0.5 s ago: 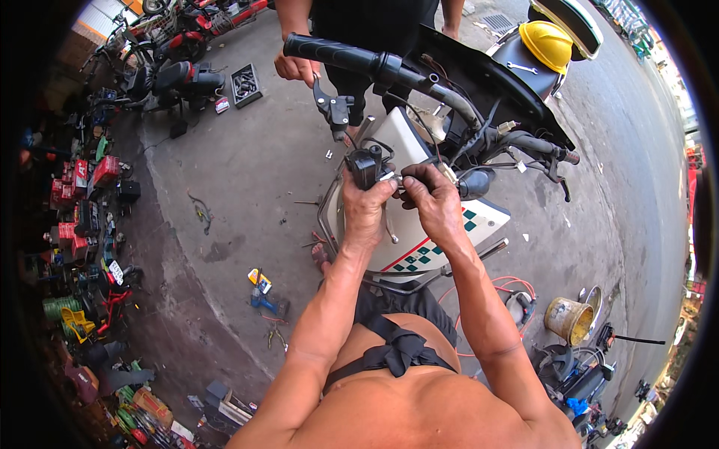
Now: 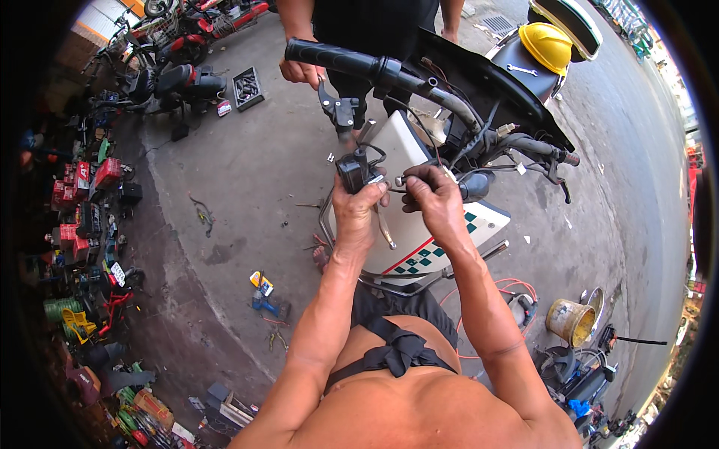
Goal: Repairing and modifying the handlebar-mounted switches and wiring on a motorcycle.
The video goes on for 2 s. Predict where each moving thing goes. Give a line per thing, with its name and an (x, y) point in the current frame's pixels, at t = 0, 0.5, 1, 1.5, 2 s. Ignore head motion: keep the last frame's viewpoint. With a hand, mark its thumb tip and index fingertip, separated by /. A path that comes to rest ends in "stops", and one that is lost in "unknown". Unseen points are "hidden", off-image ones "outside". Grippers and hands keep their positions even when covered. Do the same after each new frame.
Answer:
black brake master cylinder: (355, 172) (349, 189) (354, 199) (341, 260) (291, 316)
small metal banjo bolt: (400, 191) (399, 201) (390, 215) (404, 237) (330, 298)
brake hose with metal eye fitting: (402, 181) (407, 138) stops
left hand: (380, 185)/(367, 164) (375, 208)/(373, 183) (384, 216)/(357, 183) (371, 271)/(320, 232) (312, 325)/(258, 293)
right hand: (412, 178)/(407, 176) (410, 202)/(404, 192) (399, 214)/(393, 205) (423, 229)/(394, 228) (336, 301)/(328, 287)

